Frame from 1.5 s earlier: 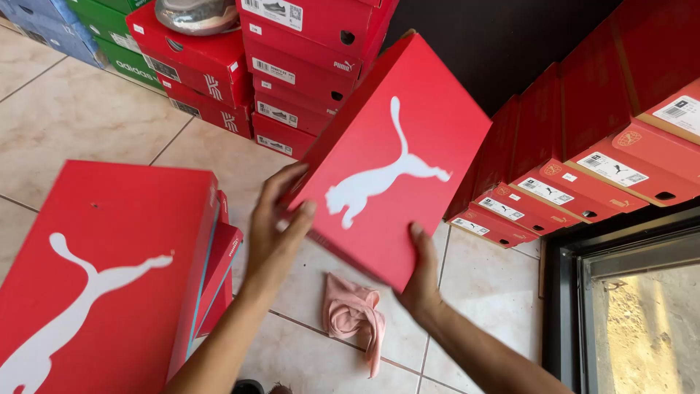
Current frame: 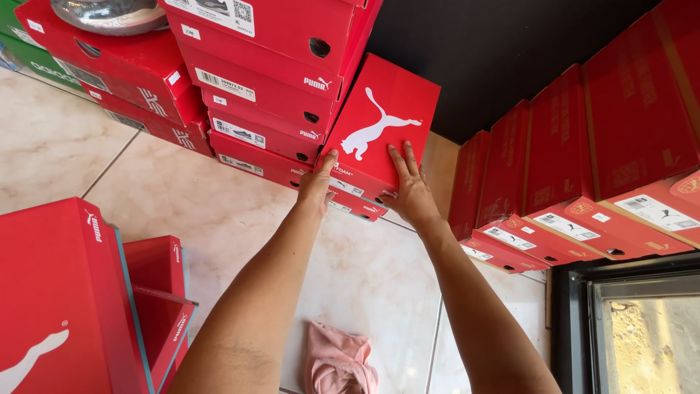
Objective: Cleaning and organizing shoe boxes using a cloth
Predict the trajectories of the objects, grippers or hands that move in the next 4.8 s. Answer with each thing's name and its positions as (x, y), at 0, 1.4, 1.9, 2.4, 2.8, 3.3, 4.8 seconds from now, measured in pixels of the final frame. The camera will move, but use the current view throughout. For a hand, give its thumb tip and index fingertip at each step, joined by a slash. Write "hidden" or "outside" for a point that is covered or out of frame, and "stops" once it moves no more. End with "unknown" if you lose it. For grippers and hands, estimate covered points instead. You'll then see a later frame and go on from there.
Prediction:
red Puma shoe box with white logo: (377, 131) (357, 127) (356, 193) stops
red Puma shoe box with white logo: (55, 306) (55, 306) (55, 306) (219, 292) (408, 254) (396, 103) (388, 113)
right hand: (383, 199)/(388, 146) (356, 188)/(371, 150) (282, 243)/(303, 215) (272, 390)/(256, 376) (477, 369)/(443, 338) (436, 140)/(440, 141) (323, 301)/(315, 274)

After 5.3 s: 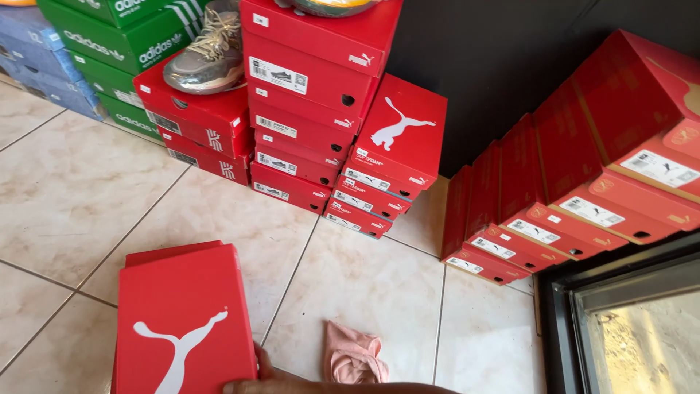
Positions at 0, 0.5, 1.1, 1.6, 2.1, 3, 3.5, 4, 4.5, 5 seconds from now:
red Puma shoe box with white logo: (214, 321) (295, 311) (429, 122) (420, 91) (404, 98) (393, 124) stops
red Puma shoe box with white logo: (170, 251) (170, 251) (170, 251) (170, 251) (170, 251) (165, 323) (165, 328) (234, 279) (428, 188) (441, 79)

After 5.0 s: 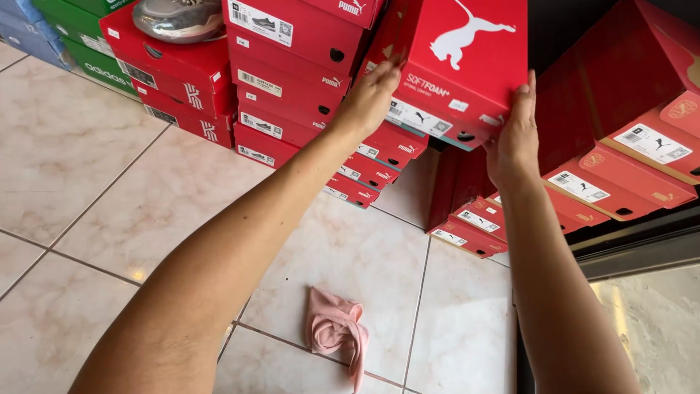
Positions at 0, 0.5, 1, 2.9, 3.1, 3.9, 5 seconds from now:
red Puma shoe box with white logo: (454, 60) (459, 55) (452, 48) (566, 4) stops
pink cloth: (336, 326) (336, 326) (336, 326) (336, 326) (339, 336) (472, 310) (440, 291)
left hand: (394, 76)/(407, 58) (398, 88)/(393, 54) (407, 152)/(407, 109) (370, 290)/(363, 289) (303, 382)/(299, 371) (270, 369)/(282, 326) (252, 357)/(280, 337)
right hand: (527, 90)/(518, 83) (530, 65)/(497, 71) (535, 42)/(506, 51) (509, 131)/(499, 118) (352, 315)/(352, 286) (461, 281)/(485, 267) (455, 272)/(458, 264)

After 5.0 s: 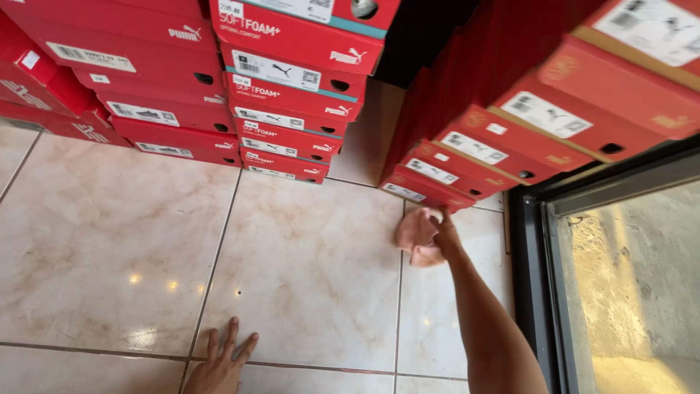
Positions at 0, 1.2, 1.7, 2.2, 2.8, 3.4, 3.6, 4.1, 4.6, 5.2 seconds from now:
pink cloth: (420, 236) outside outside outside outside outside outside outside outside outside
red Puma shoe box with gold logo: (651, 33) (631, 96) (539, 120) (486, 81) (497, 114) (503, 118) (502, 113) (520, 130) (514, 122) (482, 106)
left hand: (228, 361)/(254, 333) (699, 226)/(647, 106) (655, 99)/(557, 76) outside/(426, 69) outside/(450, 5) (637, 57)/outside (623, 36)/outside (522, 55)/(462, 30) (563, 64)/(463, 32) (519, 165)/outside
right hand: (430, 215)/(433, 204) outside outside outside (675, 24)/(672, 9) outside outside (649, 102)/outside (609, 92)/(584, 40) outside

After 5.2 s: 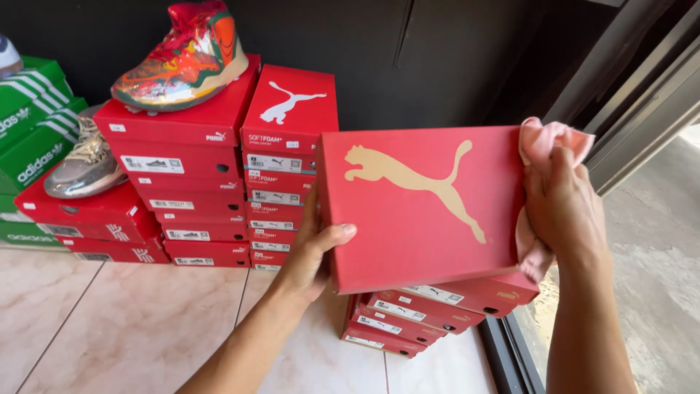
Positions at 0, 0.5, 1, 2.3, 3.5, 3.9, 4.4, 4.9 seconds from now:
pink cloth: (549, 153) (294, 227) (244, 324) (237, 318) (331, 307) (215, 319) (311, 309) (311, 310)
red Puma shoe box with gold logo: (427, 206) (199, 333) (241, 350) (262, 344) (259, 343) (271, 342) (257, 344) (257, 342)
left hand: (349, 235)/(331, 170) outside/(114, 360) (187, 366)/(175, 351) (182, 352)/(202, 366) (191, 340)/(200, 333) (192, 344)/(209, 351) (182, 339)/(202, 335) (206, 336)/(200, 333)
right hand: (531, 169)/(554, 147) (308, 262)/(295, 235) (243, 355)/(233, 331) (218, 348)/(224, 323) (307, 320)/(322, 303) (198, 360)/(195, 336) (280, 329)/(287, 304) (290, 334)/(297, 310)

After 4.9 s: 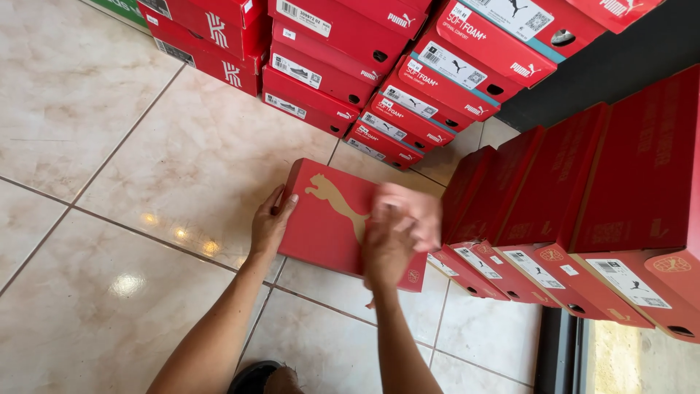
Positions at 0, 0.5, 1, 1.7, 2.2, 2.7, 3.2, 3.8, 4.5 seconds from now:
pink cloth: (408, 216) (415, 212) (299, 231) (521, 285) outside (543, 375) (319, 237) (398, 200) (420, 201)
red Puma shoe box with gold logo: (352, 224) (309, 214) (216, 167) (186, 163) (186, 163) (186, 163) (186, 163) (186, 163) (129, 143)
red Puma shoe box with gold logo: (643, 202) (643, 202) (643, 202) (643, 202) (600, 215) (374, 231) (341, 226) (339, 204) (343, 199)
left hand: (302, 196)/(288, 188) (247, 223)/(229, 221) (200, 229)/(200, 245) (519, 242)/(515, 208) (676, 217)/(619, 209) (297, 266)/(318, 229) (269, 204)/(259, 191) (266, 211)/(264, 191) (222, 172)/(208, 144)
right hand: (375, 229)/(393, 209) (399, 226)/(415, 211) (317, 242)/(297, 232) unknown

